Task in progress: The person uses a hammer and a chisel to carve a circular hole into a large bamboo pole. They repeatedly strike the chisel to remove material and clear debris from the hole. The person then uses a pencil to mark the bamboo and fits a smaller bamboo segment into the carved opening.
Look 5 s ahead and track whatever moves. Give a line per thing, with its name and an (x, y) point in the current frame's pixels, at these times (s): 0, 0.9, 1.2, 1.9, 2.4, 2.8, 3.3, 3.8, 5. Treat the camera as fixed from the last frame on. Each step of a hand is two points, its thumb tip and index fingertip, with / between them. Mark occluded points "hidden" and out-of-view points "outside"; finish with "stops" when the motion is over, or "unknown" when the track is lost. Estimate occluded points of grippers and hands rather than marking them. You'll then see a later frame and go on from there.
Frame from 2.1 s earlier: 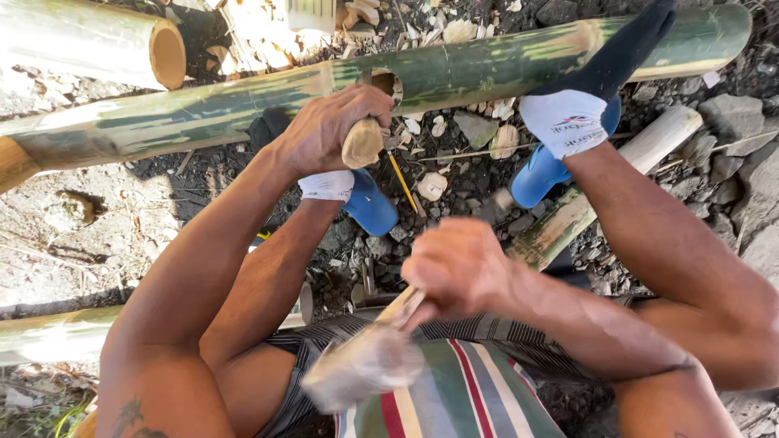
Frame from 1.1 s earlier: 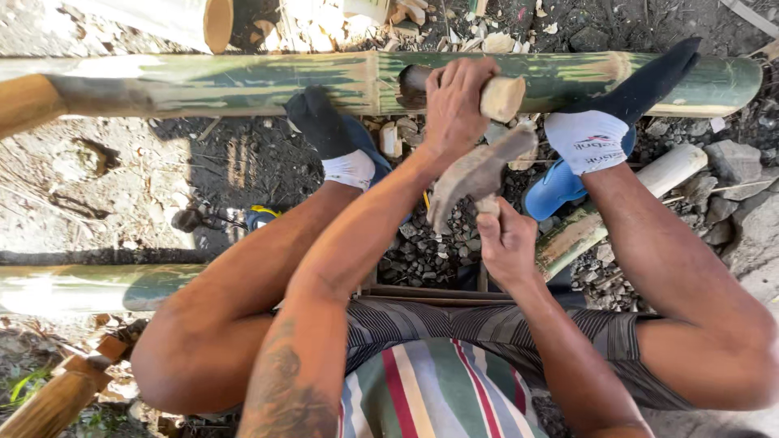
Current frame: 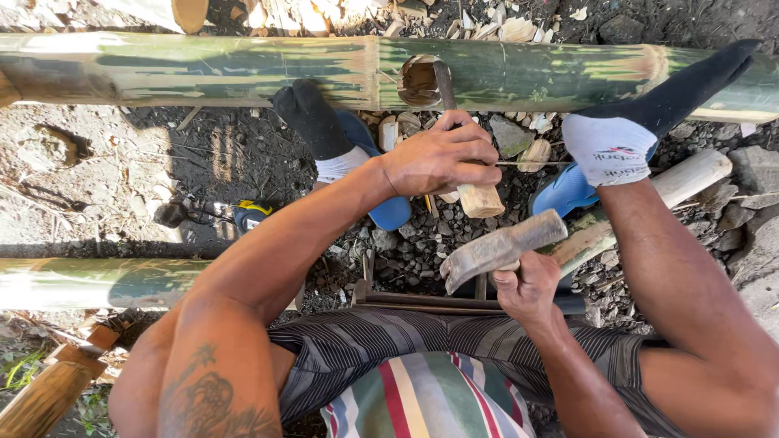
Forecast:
claw hammer: (506, 255) (540, 313) (577, 350) (551, 298) (512, 195) (490, 217) (446, 240) (398, 268) (392, 310)
wooden-handled chisel: (465, 152) (465, 147) (467, 139) (461, 120) (445, 151) (402, 145) (401, 137) (399, 134) (401, 124)
left hand: (473, 179)/(499, 180) (467, 171)/(500, 154) (474, 176)/(499, 149) (471, 151)/(487, 119) (449, 163)/(468, 159) (400, 164)/(419, 159) (402, 160)/(418, 153) (402, 154)/(421, 140) (407, 146)/(422, 120)
right hand: (491, 265)/(497, 248) (496, 272)/(498, 266) (511, 261)/(510, 259) (515, 248)/(507, 235) (508, 217)/(496, 230) (485, 242)/(484, 230) (444, 258)/(467, 249) (403, 265)/(442, 250) (410, 288)/(447, 269)

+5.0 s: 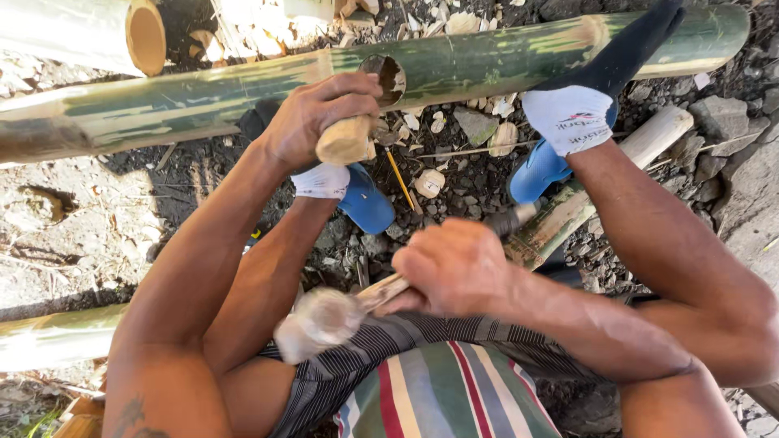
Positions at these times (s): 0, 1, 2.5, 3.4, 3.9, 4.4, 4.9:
claw hammer: (371, 298) (422, 83) (488, 123) (410, 185) (410, 224) (408, 106) (415, 100)
wooden-handled chisel: (354, 122) hidden (393, 131) (373, 112) (378, 108) (371, 79) (363, 71)
left hand: (365, 142)/(373, 114) (390, 96)/(396, 45) (395, 151)/(409, 135) (390, 134)/(395, 116) (389, 121)/(395, 89) (393, 106)/(392, 64) (384, 103)/(385, 62)
right hand: (385, 274)/(419, 250) (444, 118)/(466, 117) (484, 157)/(485, 165) (421, 212)/(435, 202) (408, 205)/(423, 174) (416, 139)/(431, 132) (427, 132)/(435, 124)

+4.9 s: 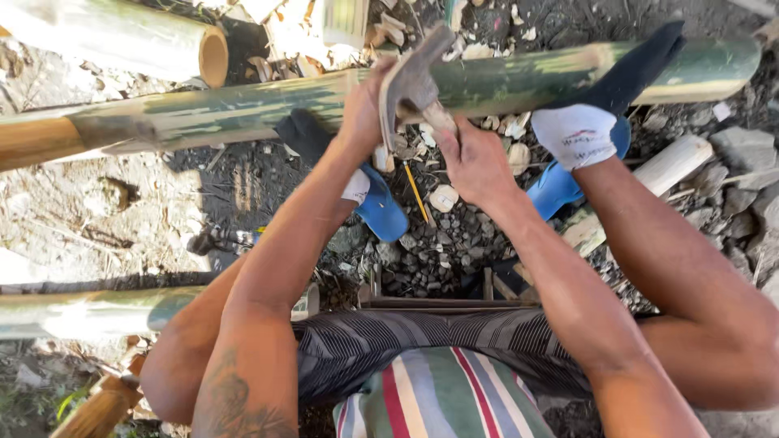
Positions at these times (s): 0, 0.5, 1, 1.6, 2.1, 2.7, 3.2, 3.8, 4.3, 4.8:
claw hammer: (428, 103) (451, 57) (424, 50) (455, 154) (417, 231) (389, 62) (428, 66) (369, 28) (353, 14) (456, 148)
wooden-handled chisel: (387, 85) (392, 77) (403, 143) (399, 135) (400, 123) (387, 98) (396, 141) (401, 92) (393, 51) (330, 37)
left hand: (405, 113)/(408, 78) (405, 105)/(411, 72) (402, 150)/(423, 146) (397, 146)/(417, 145) (395, 136)/(421, 119) (405, 111)/(423, 83) (393, 142)/(413, 145) (405, 112)/(414, 93) (406, 71)/(405, 35) (326, 44)/(324, 24)
right hand: (438, 132)/(447, 127) (484, 139)/(489, 136) (459, 119)/(470, 131) (476, 207)/(492, 211) (428, 221)/(445, 214) (445, 152)/(460, 143) (473, 125)/(489, 134) (441, 103)/(458, 112) (451, 103)/(461, 103) (471, 176)/(482, 184)

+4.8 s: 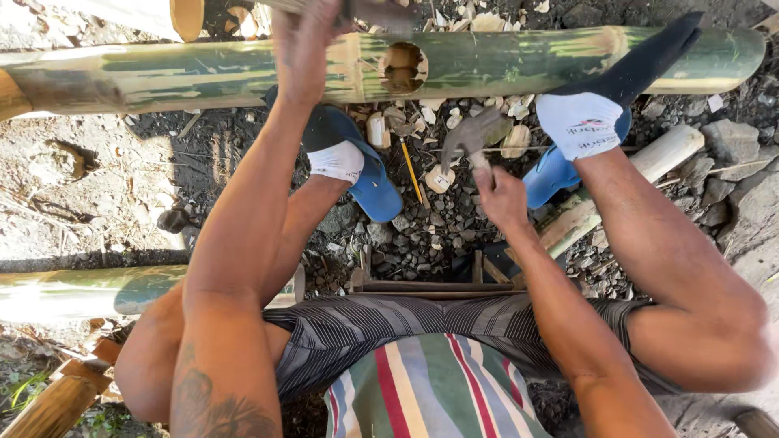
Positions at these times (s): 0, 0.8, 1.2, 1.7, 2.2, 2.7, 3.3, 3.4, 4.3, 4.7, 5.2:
claw hammer: (478, 158) (448, 145) stops
wooden-handled chisel: (335, 7) (282, 13) (281, 9) (284, 11) (285, 11) (285, 9) (285, 11) (284, 11) (257, 19) outside outside
left hand: (331, 17)/outside (270, 23)/(257, 7) (279, 23)/(265, 3) (282, 23)/outside (286, 26)/outside (284, 26)/(266, 4) (285, 28)/(263, 3) (285, 26)/(268, 2) outside outside outside
right hand: (475, 170)/(485, 178) (403, 69)/(406, 63) (429, 33)/(427, 28) (399, 83)/(411, 75) (407, 60)/(413, 44) (402, 76)/(403, 83) (404, 84)/(406, 86) (403, 64)/(408, 66) (410, 76)/(409, 72) (483, 15)/(472, 39) outside/(416, 1)

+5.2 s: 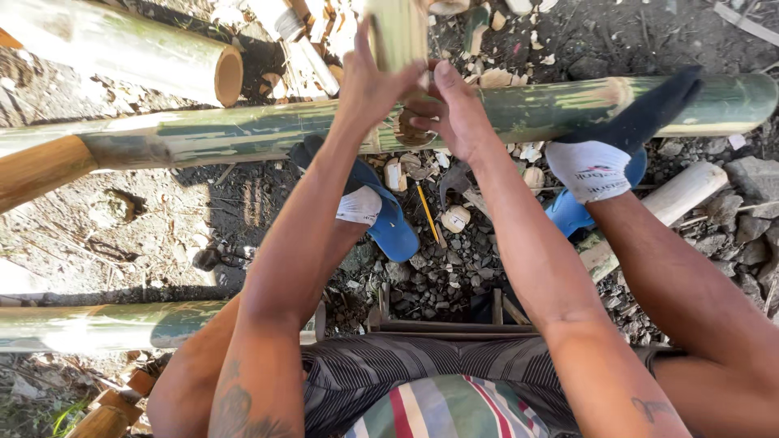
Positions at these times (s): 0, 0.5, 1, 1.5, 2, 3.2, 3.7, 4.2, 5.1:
claw hammer: (475, 198) (475, 198) (480, 193) (485, 198) (705, 153) outside outside (653, 31) outside
short green bamboo segment: (397, 30) (412, 132) (290, 83) (414, 90) (451, 175) hidden (425, 162) (440, 152) (454, 141)
left hand: (413, 67)/(367, 25) (415, 192)/(434, 159) (420, 163)/(408, 123) (423, 178)/(422, 122) (493, 219)/(404, 120) unknown
right hand: (439, 72)/(424, 71) (499, 222)/(437, 217) (483, 217)/(494, 201) (490, 223)/(499, 208) (693, 225)/(710, 215) (632, 313)/(682, 264) outside (685, 247)/(738, 195) unknown

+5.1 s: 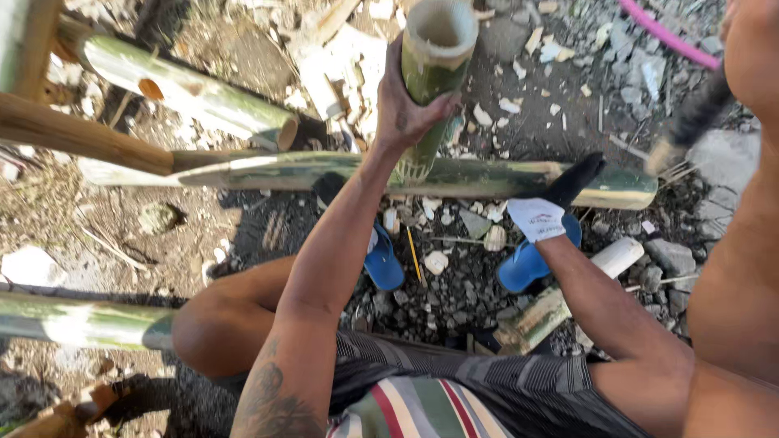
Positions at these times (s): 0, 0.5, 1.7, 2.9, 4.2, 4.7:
claw hammer: (700, 109) (667, 139) (648, 172) (499, 141) (469, 266) (469, 266)
long green bamboo pole with carved hole: (396, 175) (396, 175) (396, 175) (396, 175) (374, 164) (372, 161)
short green bamboo segment: (428, 91) (428, 101) (437, 104) (436, 105) (408, 97) (281, 115)
left hand: (455, 100)/(414, 29) (451, 110)/(408, 40) (460, 117)/(417, 49) (461, 115)/(416, 50) (441, 145)/(381, 54) (249, 132)/(186, 98)
right hand: (651, 23)/outside (658, 74)/(686, 43) (689, 53)/(679, 11) (482, 161)/(490, 157) (529, 207)/(538, 165) (463, 205)/(465, 158)

